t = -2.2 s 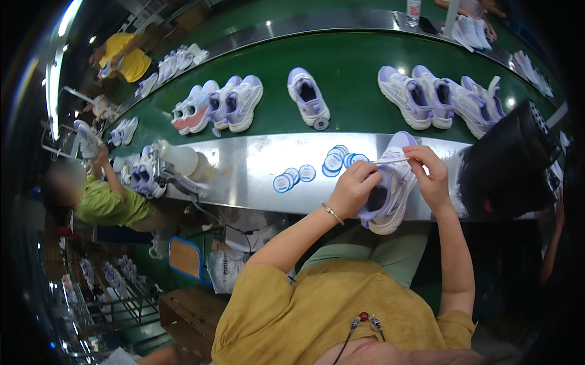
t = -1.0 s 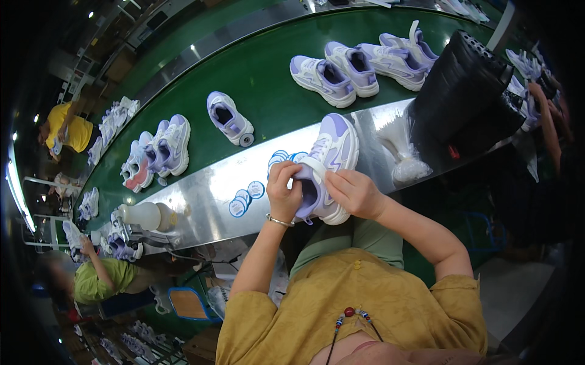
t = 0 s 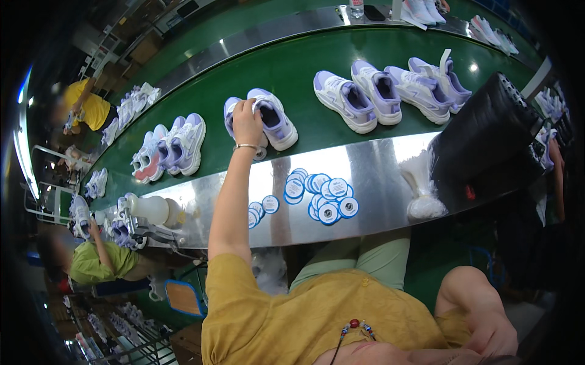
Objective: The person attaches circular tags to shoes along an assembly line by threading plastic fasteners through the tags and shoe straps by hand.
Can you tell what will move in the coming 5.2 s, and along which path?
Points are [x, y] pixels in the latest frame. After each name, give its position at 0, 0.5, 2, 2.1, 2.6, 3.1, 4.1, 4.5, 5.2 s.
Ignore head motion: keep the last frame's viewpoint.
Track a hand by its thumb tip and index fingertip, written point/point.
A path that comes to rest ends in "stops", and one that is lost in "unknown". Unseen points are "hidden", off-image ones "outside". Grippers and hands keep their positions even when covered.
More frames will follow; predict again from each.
round blue-rimmed tag: [348, 208] [348, 208] [348, 208] [348, 208] [348, 208] [348, 208] [380, 188] [387, 190] [376, 181]
thin clear plastic fastener: hidden hidden hidden hidden [443, 158] [475, 142] [385, 193] [397, 183] [389, 176]
left hand: [256, 111]/[254, 102] [308, 179]/[307, 170] [416, 174]/[418, 170] [415, 175]/[418, 172] [439, 186]/[445, 179] [443, 193]/[444, 180] [363, 199]/[363, 190] [369, 192]/[369, 183] [381, 180]/[379, 177]

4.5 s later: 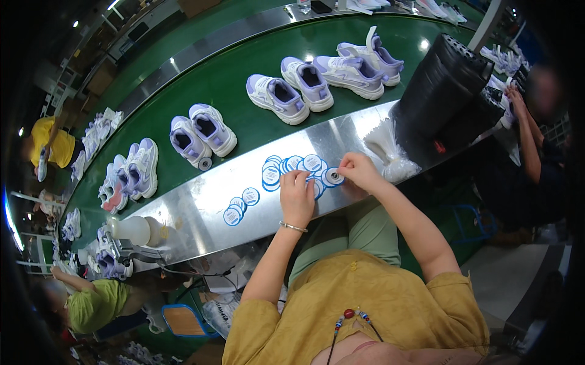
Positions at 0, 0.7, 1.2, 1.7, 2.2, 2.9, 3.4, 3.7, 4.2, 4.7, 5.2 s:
round blue-rimmed tag: [335, 176] [320, 169] [318, 175] [314, 151] [331, 129] [306, 137] [288, 144] hidden hidden hidden hidden
thin clear plastic fastener: [339, 168] [324, 163] [319, 162] [309, 143] [325, 116] [299, 114] [289, 113] [292, 106] [290, 110] [287, 110] [284, 113]
left hand: [310, 182]/[307, 174] [317, 168]/[316, 166] [314, 165]/[317, 166] [304, 142]/[304, 145] [297, 114]/[295, 116] [287, 118]/[289, 119] [280, 118]/[280, 119] [294, 111]/[296, 109] [288, 112]/[291, 114] [288, 114]/[287, 114] [285, 118]/[284, 117]
right hand: [338, 172]/[342, 169] [328, 162]/[332, 163] [325, 165]/[327, 165] [314, 147]/[314, 145] [328, 117]/[329, 118] [312, 116]/[310, 114] [303, 110]/[299, 107] [296, 103]/[292, 102] [294, 107]/[294, 108] [290, 108]/[290, 108] [286, 115]/[287, 114]

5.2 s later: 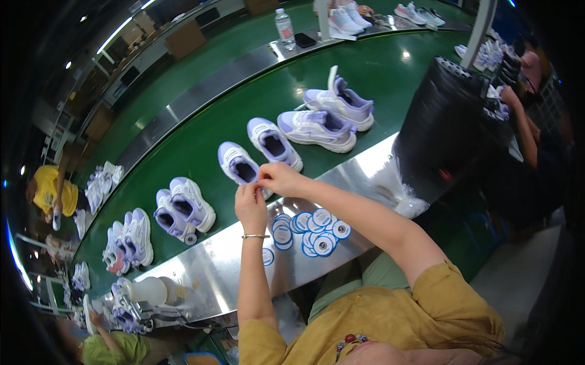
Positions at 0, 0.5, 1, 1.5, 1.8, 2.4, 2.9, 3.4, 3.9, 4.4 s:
round blue-rimmed tag: [341, 230] [341, 230] [341, 230] [341, 230] [341, 230] [341, 230] [341, 230] [348, 218] [356, 207] [351, 200]
thin clear plastic fastener: hidden hidden hidden hidden [392, 150] [396, 147] [410, 120] [420, 152] [363, 202] [426, 162]
left hand: [258, 188]/[257, 187] [256, 190]/[256, 189] [242, 195]/[243, 196] [282, 188]/[278, 181] [393, 194]/[396, 180] [409, 192]/[410, 180] [412, 191]/[410, 181] [368, 210]/[370, 203] [349, 218]/[348, 211] [364, 197]/[365, 199]
right hand: [259, 183]/[260, 182] [258, 189]/[262, 188] [374, 138]/[373, 138] [391, 147]/[393, 149] [397, 146]/[397, 148] [397, 142]/[398, 146] [415, 107]/[416, 111] [420, 153]/[420, 154] [365, 208]/[366, 196] [439, 169]/[431, 161]

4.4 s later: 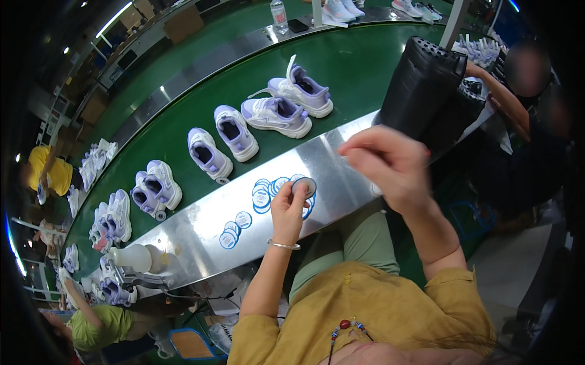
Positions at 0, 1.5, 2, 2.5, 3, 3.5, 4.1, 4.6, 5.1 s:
white and purple sneaker: [277, 117] [277, 117] [277, 117] [277, 117] [277, 117] [277, 117] [277, 117] [289, 108] [291, 105]
round blue-rimmed tag: [304, 187] [312, 180] [316, 174] [316, 177] [318, 175] [328, 180] [323, 158] [346, 143] hidden
thin clear plastic fastener: [339, 153] hidden [319, 168] [318, 170] [323, 167] [327, 170] [318, 155] [338, 132] [308, 122]
left hand: [306, 185]/[309, 187] [315, 177]/[319, 177] [320, 174]/[321, 171] [321, 180]/[318, 175] [321, 175]/[320, 171] [325, 179]/[326, 175] [310, 151]/[310, 153] [298, 129]/[292, 124] [298, 126]/[294, 126]
right hand: [354, 161]/[347, 153] [433, 172]/[405, 163] [324, 171]/[316, 161] [326, 175]/[320, 171] [328, 171]/[319, 163] [333, 171]/[324, 165] [324, 156]/[324, 158] [340, 134]/[339, 136] [314, 118]/[312, 120]

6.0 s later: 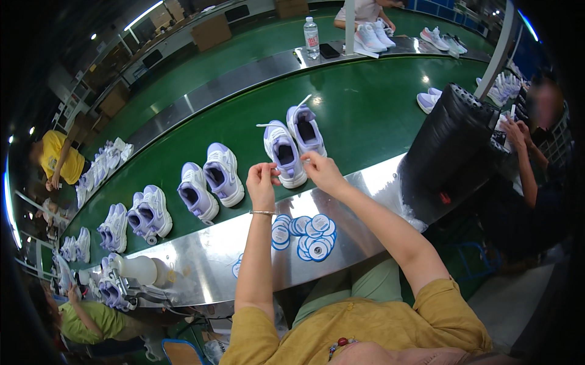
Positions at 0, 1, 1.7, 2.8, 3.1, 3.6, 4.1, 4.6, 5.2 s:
white and purple sneaker: [285, 154] [281, 151] [280, 151] [277, 165] [324, 185] [350, 195] [354, 198] [343, 191] [270, 159]
round blue-rimmed tag: hidden hidden hidden hidden [335, 251] [351, 269] [348, 269] hidden hidden
left hand: [265, 163]/[269, 165] [285, 169]/[280, 160] [286, 171]/[279, 161] [281, 177]/[263, 172] [324, 208]/[303, 188] [348, 229]/[332, 201] [353, 231]/[340, 209] [338, 224]/[327, 215] [258, 150]/[249, 149]
right hand: [306, 164]/[304, 161] [293, 164]/[290, 155] [287, 169]/[285, 157] [298, 201]/[297, 194] [365, 192]/[363, 178] [374, 207]/[368, 196] [382, 214]/[364, 211] [372, 204]/[358, 198] [387, 189]/[382, 184]

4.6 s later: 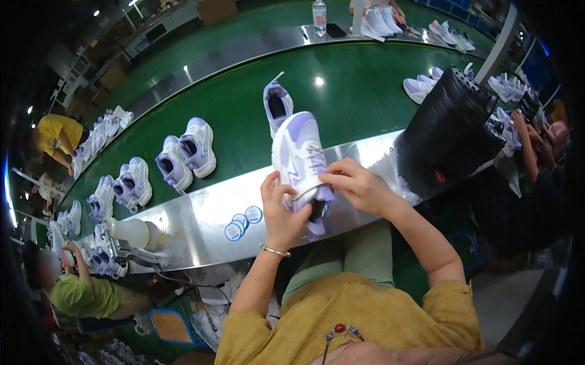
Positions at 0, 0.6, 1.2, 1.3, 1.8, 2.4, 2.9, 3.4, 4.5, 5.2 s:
white and purple sneaker: [303, 169] [246, 132] stops
white and purple sneaker: [278, 106] [278, 106] [334, 132] [353, 153] [374, 182] [377, 182] [381, 181] [399, 176] [379, 173] [307, 115]
left hand: [304, 204]/[292, 194] [237, 123]/[230, 122] [333, 163]/[331, 154] [351, 188]/[350, 180] [357, 195]/[345, 179] [352, 188]/[350, 169] [364, 193]/[354, 171] [372, 189]/[380, 176] [327, 181]/[329, 173] [279, 107]/[282, 100]
right hand: [340, 187]/[323, 178] [364, 172]/[358, 166] [372, 170]/[370, 162] [373, 168]/[377, 153] [371, 187]/[377, 173] [372, 182]/[369, 167] [369, 194]/[367, 190] [407, 161]/[405, 152] [374, 194]/[371, 183] [420, 170]/[417, 161]

